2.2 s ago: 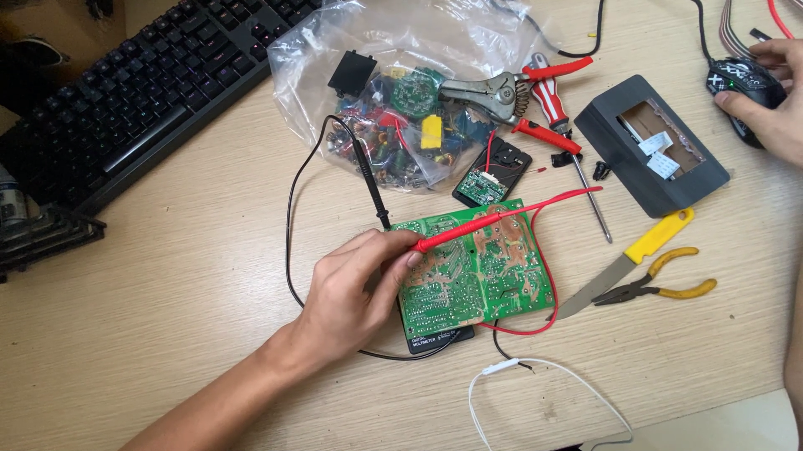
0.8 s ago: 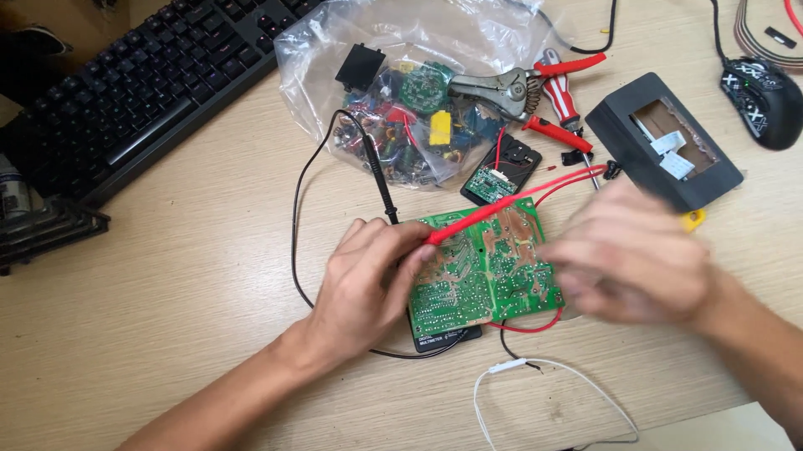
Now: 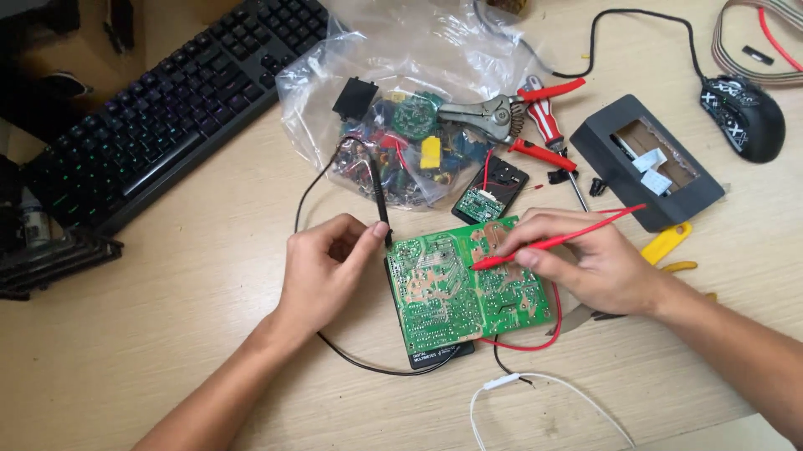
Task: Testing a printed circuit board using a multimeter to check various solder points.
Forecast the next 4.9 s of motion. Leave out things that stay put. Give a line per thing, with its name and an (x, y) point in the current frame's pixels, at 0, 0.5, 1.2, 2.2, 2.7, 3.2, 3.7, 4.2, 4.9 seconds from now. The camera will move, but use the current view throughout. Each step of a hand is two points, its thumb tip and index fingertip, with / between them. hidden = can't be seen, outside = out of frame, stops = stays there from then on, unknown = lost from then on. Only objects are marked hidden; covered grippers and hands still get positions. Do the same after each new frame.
red multimeter probe: (521, 253) (513, 258) (528, 240) (512, 253) (513, 257) (512, 256) (511, 254) (508, 267) (511, 268)
black multimeter probe: (379, 198) (369, 208) (341, 222) stops
left hand: (380, 227)/(371, 250) (384, 243)/(386, 223) (382, 232)/(372, 279) (382, 232)/(373, 289) stops
right hand: (521, 250)/(500, 252) (515, 257)/(494, 261) (532, 239)/(515, 236) (512, 263)/(489, 251) (515, 269)/(491, 259) (514, 265)/(489, 255) (515, 265)/(489, 254) (513, 280)/(486, 264) (514, 281)/(488, 266)

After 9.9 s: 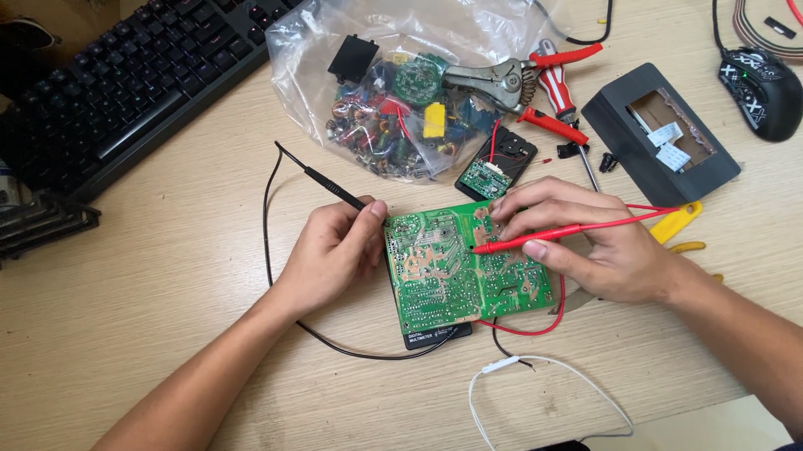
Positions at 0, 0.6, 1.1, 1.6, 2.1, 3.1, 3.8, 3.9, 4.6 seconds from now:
right hand: (529, 247)/(502, 239) (530, 246)/(503, 237) (531, 247)/(503, 238) (530, 245)/(503, 237) (530, 246)/(503, 238) (526, 246)/(503, 240) (526, 250)/(504, 241) (526, 249)/(504, 240) (512, 246)/(494, 237)

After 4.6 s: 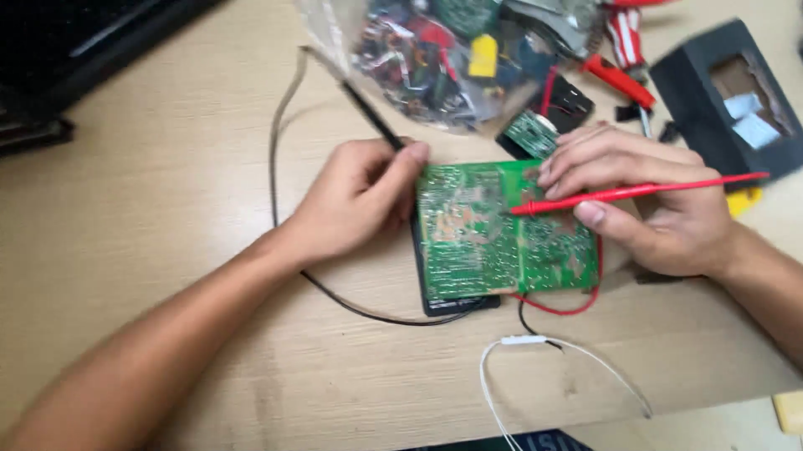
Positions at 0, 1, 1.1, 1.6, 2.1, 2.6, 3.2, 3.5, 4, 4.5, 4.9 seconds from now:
red multimeter probe: (583, 200) (540, 194) (539, 195) (533, 202) (529, 195) (530, 196) (534, 197) (539, 197) stops
right hand: (573, 204)/(549, 192) (530, 200)/(515, 187) (529, 198)/(514, 185) (523, 207)/(506, 194) (524, 203)/(504, 190) (526, 205)/(506, 192) (528, 206)/(506, 194) (536, 205)/(512, 195) stops

